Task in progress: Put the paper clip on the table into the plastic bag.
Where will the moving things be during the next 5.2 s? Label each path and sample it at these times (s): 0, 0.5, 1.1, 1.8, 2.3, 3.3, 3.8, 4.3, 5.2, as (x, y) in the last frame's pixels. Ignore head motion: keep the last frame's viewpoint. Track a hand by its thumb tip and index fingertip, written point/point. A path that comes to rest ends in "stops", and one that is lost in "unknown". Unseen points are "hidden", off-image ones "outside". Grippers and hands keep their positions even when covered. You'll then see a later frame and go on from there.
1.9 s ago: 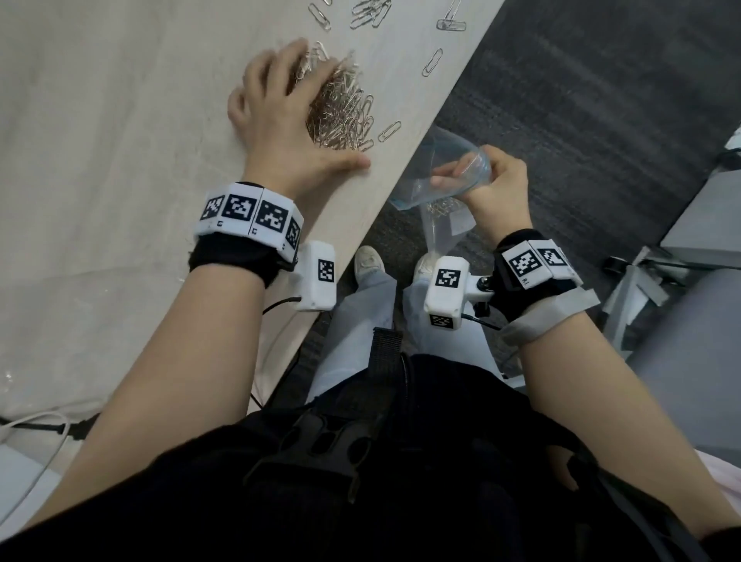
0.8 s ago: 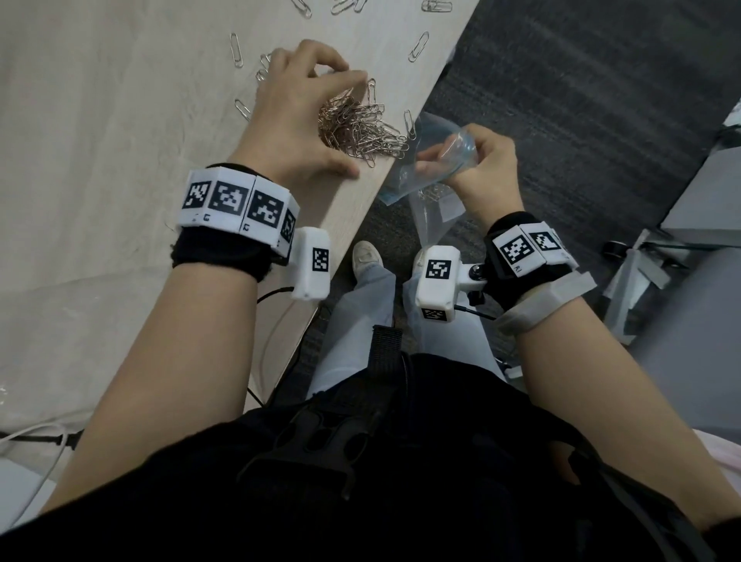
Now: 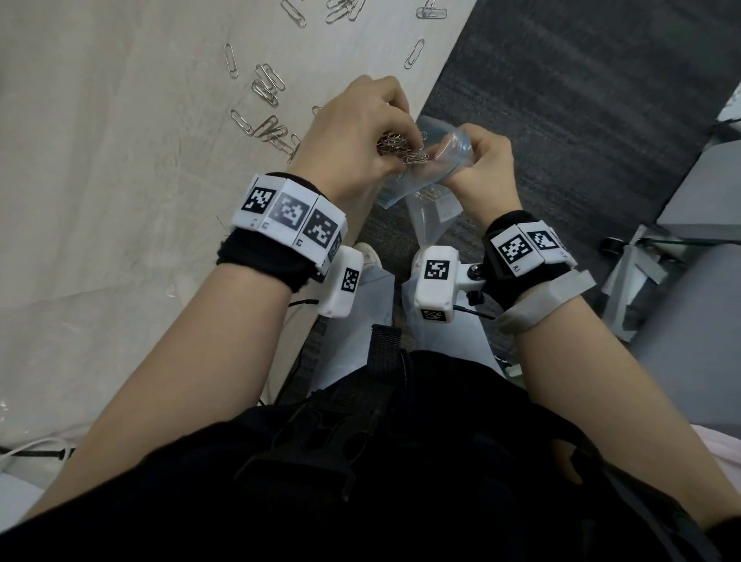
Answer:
pile of silver paper clips: (397, 145) (398, 143) (328, 152) (388, 133) (401, 145) (382, 155) (412, 158) (316, 115) (358, 135)
left hand: (407, 166)/(419, 142) (412, 173)/(421, 124) (345, 180)/(318, 99) (413, 172)/(409, 102) (417, 157)/(421, 128) (387, 174)/(388, 137) (410, 181)/(419, 141) (300, 125)/(280, 76) (349, 159)/(342, 103)

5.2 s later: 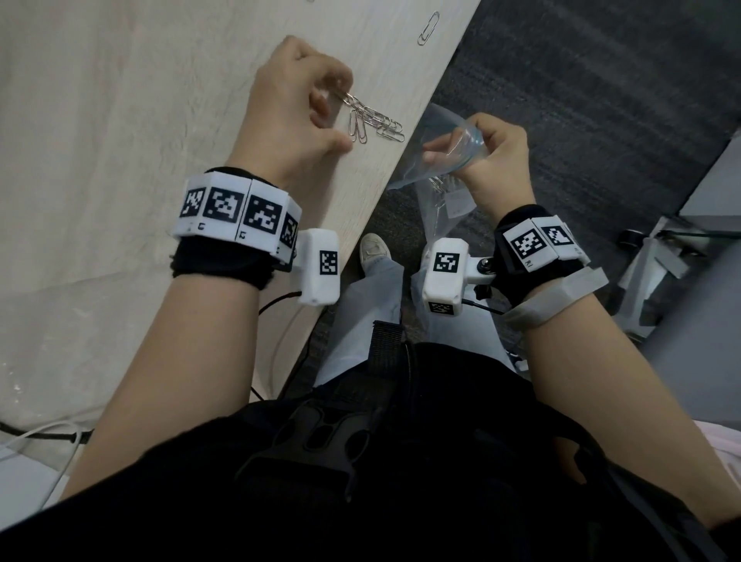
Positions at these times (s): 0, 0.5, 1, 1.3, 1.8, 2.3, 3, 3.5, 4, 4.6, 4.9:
clear plastic zip bag: (439, 158) (438, 159) (442, 156) (451, 156) (524, 147) (607, 117) (523, 73) (508, 74) (500, 61) stops
pile of silver paper clips: (368, 118) (416, 136) (385, 74) (365, 35) outside outside outside outside outside outside outside
left hand: (358, 142)/(352, 83) (406, 138)/(411, 124) (371, 115)/(399, 107) (391, 105)/(389, 102) (458, 113)/(442, 126) (535, 84)/(539, 120) outside outside outside outside outside
right hand: (422, 158)/(443, 149) (424, 157)/(445, 149) (424, 157)/(443, 152) (437, 157)/(458, 152) (522, 155)/(555, 152) (592, 144)/(628, 123) (524, 100)/(571, 77) (505, 98)/(543, 75) (488, 81)/(523, 58) (491, 77)/(536, 54) (492, 83)/(534, 55)

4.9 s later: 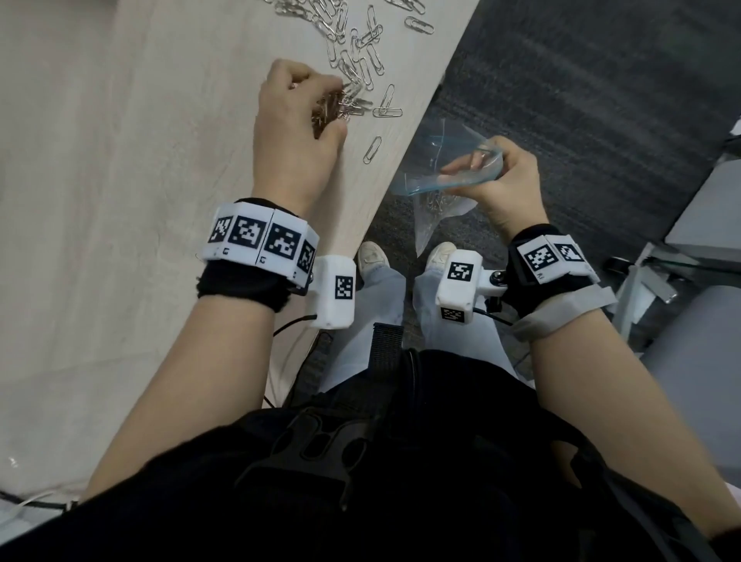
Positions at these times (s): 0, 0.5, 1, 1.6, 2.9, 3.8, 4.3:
pile of silver paper clips: (336, 102) (335, 109) (366, 114) (385, 120) (388, 151) (395, 136) (391, 136)
left hand: (345, 118)/(338, 78) (317, 134)/(301, 76) (339, 183)/(318, 60) (380, 148)/(389, 93) (418, 167)/(417, 157) (338, 142)/(330, 108) (376, 139)/(372, 127)

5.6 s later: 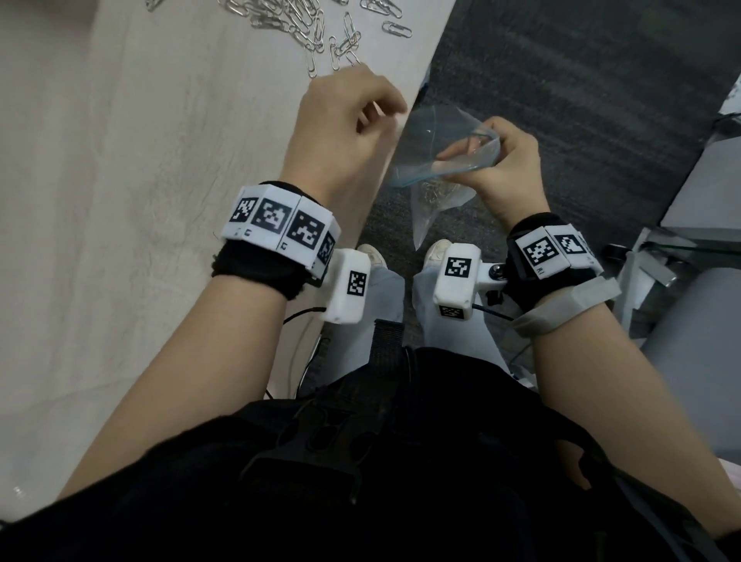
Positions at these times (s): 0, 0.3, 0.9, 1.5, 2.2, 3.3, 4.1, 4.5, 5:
clear plastic zip bag: (440, 159) (452, 128) (477, 48) (468, 48) (467, 72) (459, 87) stops
pile of silver paper clips: (295, 20) outside outside outside outside (370, 36) (388, 44) (408, 63) (422, 54)
left hand: (388, 117)/(399, 107) (299, 34)/outside outside outside (311, 23)/outside (398, 72)/outside (415, 108)/outside (422, 83)/(429, 44) (443, 72)/(442, 14)
right hand: (431, 169)/(466, 152) (444, 143)/(484, 124) (460, 65)/(500, 29) (452, 57)/(487, 29) (449, 79)/(493, 60) (442, 97)/(480, 77) stops

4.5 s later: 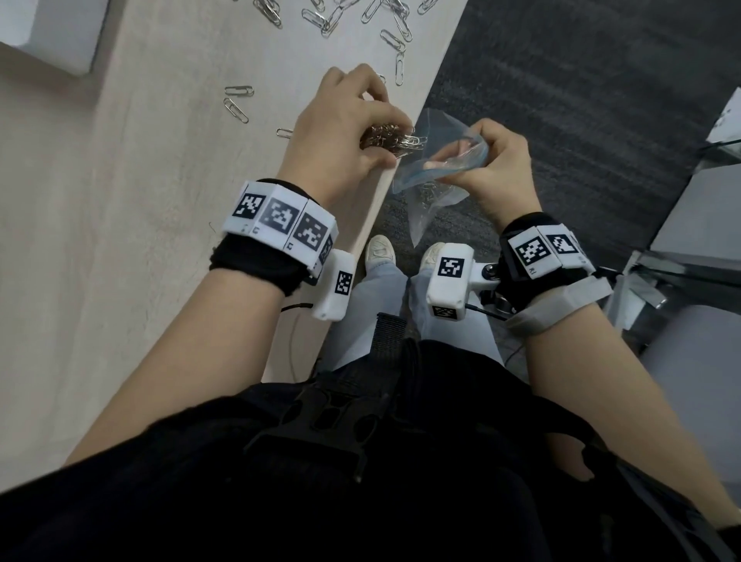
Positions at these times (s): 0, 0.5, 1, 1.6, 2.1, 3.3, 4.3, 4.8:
pile of silver paper clips: (388, 138) (399, 134) (375, 149) (382, 143) (402, 136) (383, 148) (393, 137) (408, 144)
left hand: (400, 160)/(406, 124) (417, 157)/(416, 104) (323, 199)/(275, 86) (367, 196)/(372, 113) (403, 169)/(420, 115) (304, 143)/(305, 127) (401, 180)/(390, 94) (421, 157)/(422, 133)

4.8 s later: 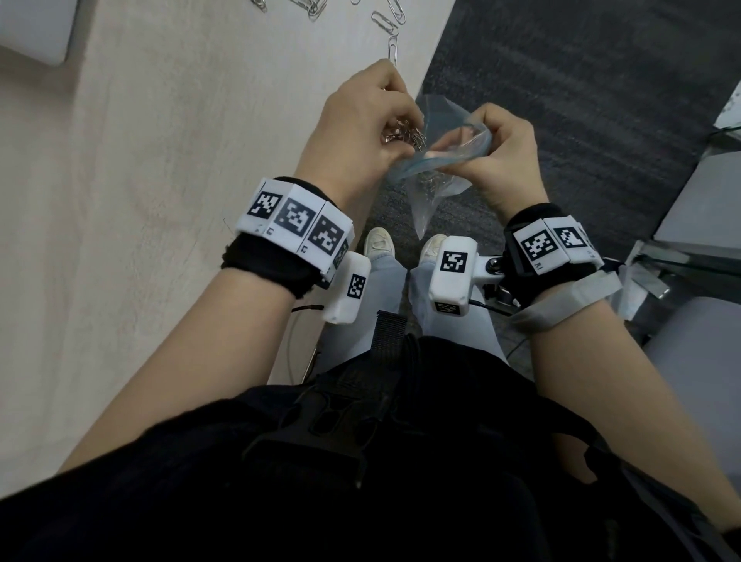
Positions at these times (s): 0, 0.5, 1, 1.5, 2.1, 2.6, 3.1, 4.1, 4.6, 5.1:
clear plastic zip bag: (439, 152) (441, 147) (450, 116) (447, 115) (451, 93) (456, 89) (461, 86) (452, 112) (440, 138) (436, 151)
pile of silver paper clips: (403, 134) (318, 2) outside outside outside outside outside (353, 29) (336, 43) (361, 74)
left hand: (417, 148)/(418, 123) (343, 73)/(340, 47) outside outside outside outside outside (392, 39)/(391, 42) (353, 16)/outside (397, 153)/(386, 61)
right hand: (420, 159)/(460, 144) (426, 156)/(466, 140) (431, 124)/(471, 110) (429, 123)/(472, 107) (431, 103)/(471, 84) (434, 105)/(477, 81) (441, 100)/(485, 78) (436, 123)/(477, 105) (426, 151)/(465, 133) (423, 161)/(463, 146)

